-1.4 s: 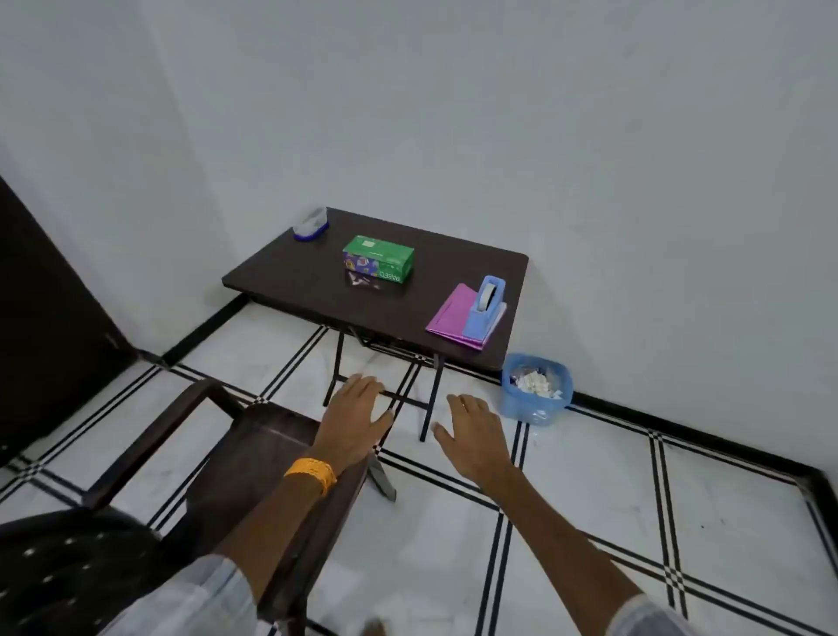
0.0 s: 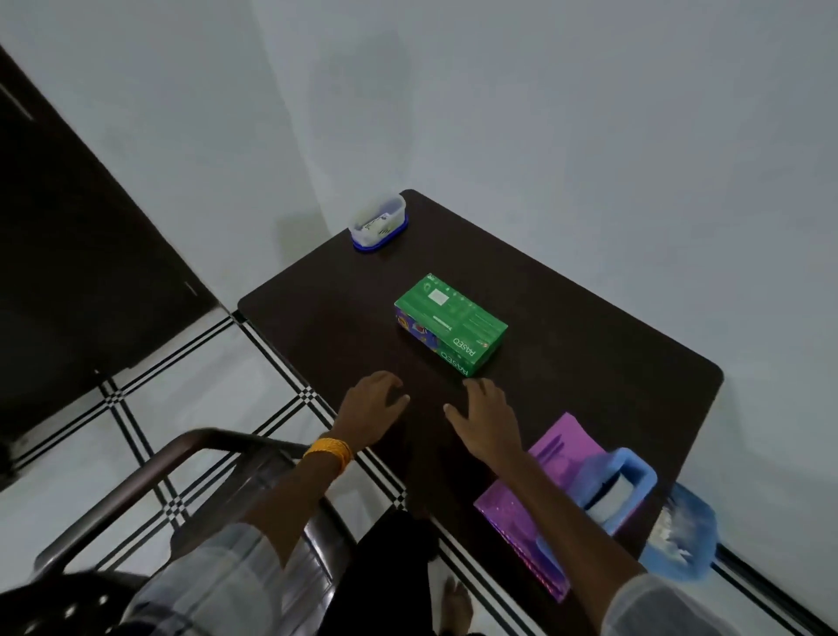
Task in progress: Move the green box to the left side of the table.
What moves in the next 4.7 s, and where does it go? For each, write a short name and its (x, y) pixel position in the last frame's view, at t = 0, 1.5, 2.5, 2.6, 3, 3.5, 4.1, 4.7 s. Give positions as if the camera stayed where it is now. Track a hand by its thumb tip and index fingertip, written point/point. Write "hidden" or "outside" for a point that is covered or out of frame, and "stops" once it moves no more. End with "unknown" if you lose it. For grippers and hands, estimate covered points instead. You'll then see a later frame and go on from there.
green tissue box: (450, 323) (458, 292) (467, 298) (463, 303) (408, 329) (330, 295) (307, 280) (306, 278)
left hand: (407, 395)/(401, 385) (431, 280)/(427, 250) (435, 279)/(431, 247) (430, 284)/(426, 250) (366, 320)/(364, 291) (300, 294)/(296, 291) (276, 281)/(282, 280) (320, 304)/(319, 297)
right hand: (446, 403)/(466, 380) (455, 298)/(487, 287) (463, 290)/(489, 284) (451, 297)/(475, 296) (405, 329)/(421, 314) (312, 309)/(333, 305) (300, 290)/(309, 292) (355, 317)/(382, 303)

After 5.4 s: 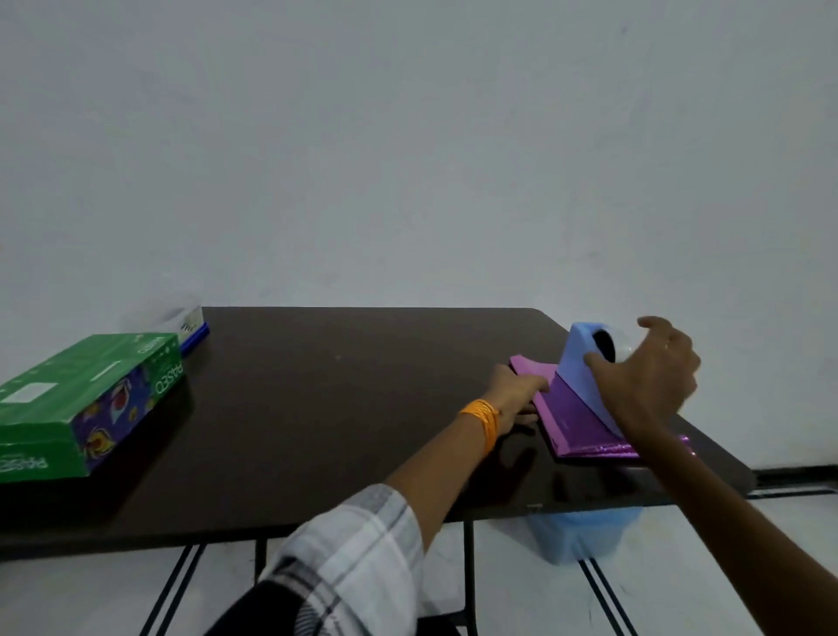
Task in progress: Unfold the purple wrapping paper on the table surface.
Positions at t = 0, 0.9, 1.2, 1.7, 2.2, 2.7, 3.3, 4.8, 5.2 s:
purple and silver wrapping paper: (579, 420) (460, 386) (421, 387) (422, 377) (401, 374) (387, 374) (364, 355) (326, 401) (348, 408)
blue tape dispenser: (596, 372) (551, 363) stops
left hand: (545, 388)/(537, 390) (421, 384)/(412, 389) (379, 394)/(368, 400) (459, 411)/(440, 394) (415, 385)/(396, 390) (336, 366)/(326, 375) (289, 376)/(250, 330) (366, 390)/(369, 403) (351, 408)/(346, 385)
right hand: (592, 356)/(643, 327) (546, 374)/(581, 363) (545, 371)/(582, 361) (499, 349)/(507, 345) (439, 341)/(445, 379) (449, 393)/(454, 390) (438, 351)/(430, 354) (392, 392)/(404, 382) (390, 391)/(386, 365)

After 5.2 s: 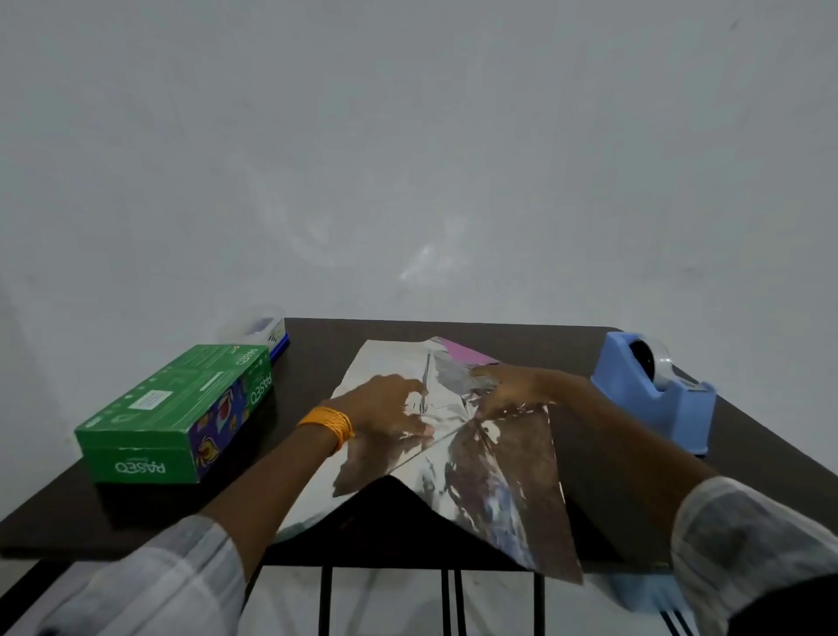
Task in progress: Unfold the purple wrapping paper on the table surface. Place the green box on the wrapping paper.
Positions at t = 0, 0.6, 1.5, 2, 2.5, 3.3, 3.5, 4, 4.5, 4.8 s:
green tissue box: (179, 407) (179, 407) (179, 407) (196, 411) (232, 389) (425, 402) (422, 393) (410, 363) (409, 368) (411, 370)
purple and silver wrapping paper: (440, 433) (435, 433) (409, 446) stops
left hand: (434, 429)/(425, 404) (425, 430)/(413, 401) (402, 409)/(388, 380) (233, 391)/(181, 367) (230, 399)/(201, 366) (392, 417)/(387, 369) (390, 408)/(373, 345) (368, 363)/(358, 349) (368, 368)/(358, 354) (371, 388)/(359, 372)
right hand: (471, 413)/(463, 385) (467, 373)/(487, 361) (447, 401)/(465, 388) (341, 403)/(364, 378) (313, 369)/(337, 360) (494, 383)/(493, 381) (495, 383)/(491, 377) (482, 356)/(477, 360) (475, 363)/(473, 372) (494, 353)/(485, 381)

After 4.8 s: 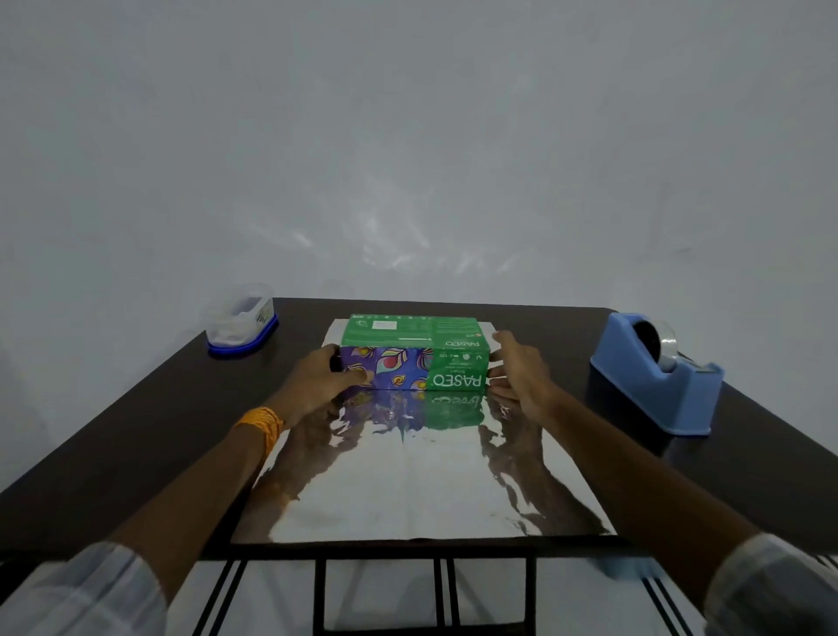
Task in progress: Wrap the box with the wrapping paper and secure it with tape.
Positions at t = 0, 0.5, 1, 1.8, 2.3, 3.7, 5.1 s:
green tissue box: (414, 353) (421, 352) (421, 352) (421, 352) (421, 352) (421, 352) (437, 379)
purple and silver wrapping paper: (416, 426) (416, 426) (418, 426) (417, 411) (419, 404) (426, 424) (438, 437)
left hand: (371, 372)/(357, 355) (320, 330)/(327, 329) (342, 356)/(335, 339) (353, 320)/(333, 316) (349, 304)/(350, 311) (441, 359)/(418, 346) (417, 366)/(423, 348)
right hand: (499, 335)/(488, 363) (508, 329)/(502, 345) (486, 338)/(487, 327) (489, 331)/(488, 322) (488, 324)/(493, 321) (445, 342)/(441, 310) (461, 360)/(460, 355)

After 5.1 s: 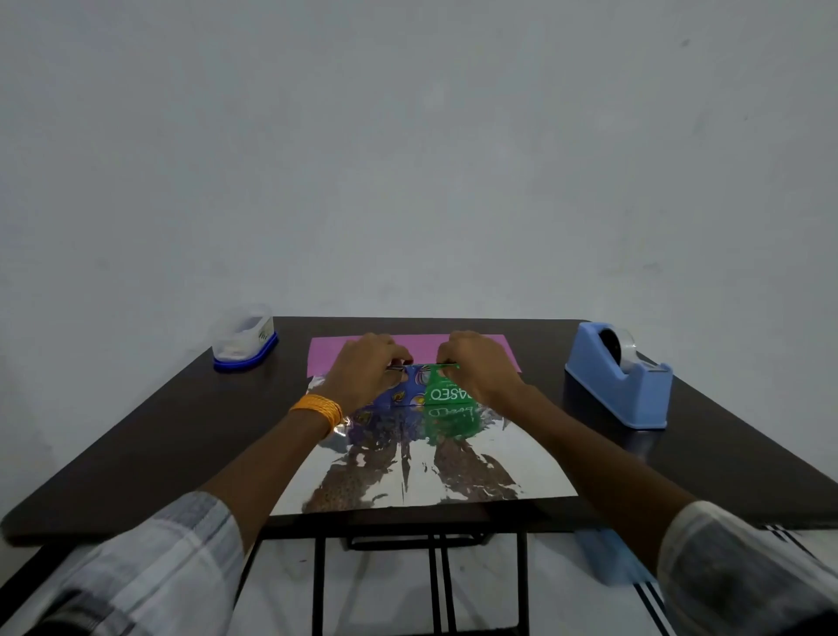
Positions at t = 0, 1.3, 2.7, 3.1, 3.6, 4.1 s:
green tissue box: (422, 383) (418, 389) (394, 390) (396, 389) (407, 393) (407, 393)
left hand: (404, 372)/(409, 356) (397, 370)/(402, 362) (360, 396)/(342, 350) (356, 395)/(343, 345) (314, 359)/(303, 323) (401, 373)/(409, 358)
right hand: (443, 366)/(442, 361) (430, 365)/(427, 351) (428, 370)/(425, 360) (427, 369)/(423, 358) (428, 367)/(424, 358) (426, 376)/(422, 360)

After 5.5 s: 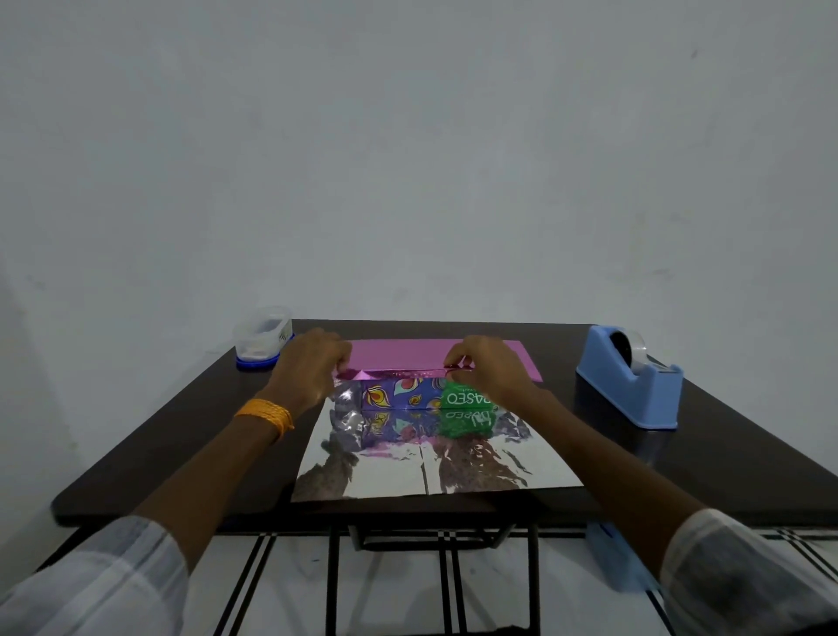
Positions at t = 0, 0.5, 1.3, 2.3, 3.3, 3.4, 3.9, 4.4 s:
blue tape dispenser: (630, 376) (630, 376) (630, 376) (630, 376) (605, 368) (606, 368) (597, 374) (593, 376)
left hand: (331, 375)/(338, 370) (396, 381)/(400, 362) (425, 365)/(428, 355) (431, 365)/(435, 358) stops
right hand: (448, 374)/(446, 365) (450, 375)/(448, 366) (452, 374)/(450, 367) (449, 373)/(447, 361) (614, 374)/(629, 355) (603, 371)/(628, 354) (587, 377)/(612, 392) (608, 361)/(625, 368)

